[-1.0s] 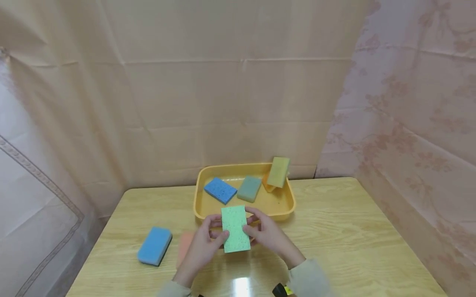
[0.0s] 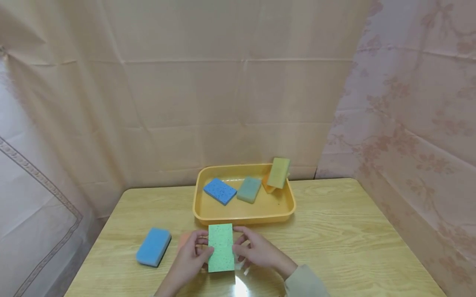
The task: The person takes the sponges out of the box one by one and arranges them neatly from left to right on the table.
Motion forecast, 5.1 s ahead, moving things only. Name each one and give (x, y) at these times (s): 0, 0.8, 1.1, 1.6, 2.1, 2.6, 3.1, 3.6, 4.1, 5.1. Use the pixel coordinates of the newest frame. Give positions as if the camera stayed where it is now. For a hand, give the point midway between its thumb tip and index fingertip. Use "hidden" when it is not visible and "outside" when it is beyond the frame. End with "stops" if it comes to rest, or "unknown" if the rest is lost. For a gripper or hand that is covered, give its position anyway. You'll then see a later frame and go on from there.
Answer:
right hand: (233, 237) (228, 250) (226, 249) (227, 251) (229, 253) (230, 251) (230, 252) (228, 251) (229, 250) (228, 243)

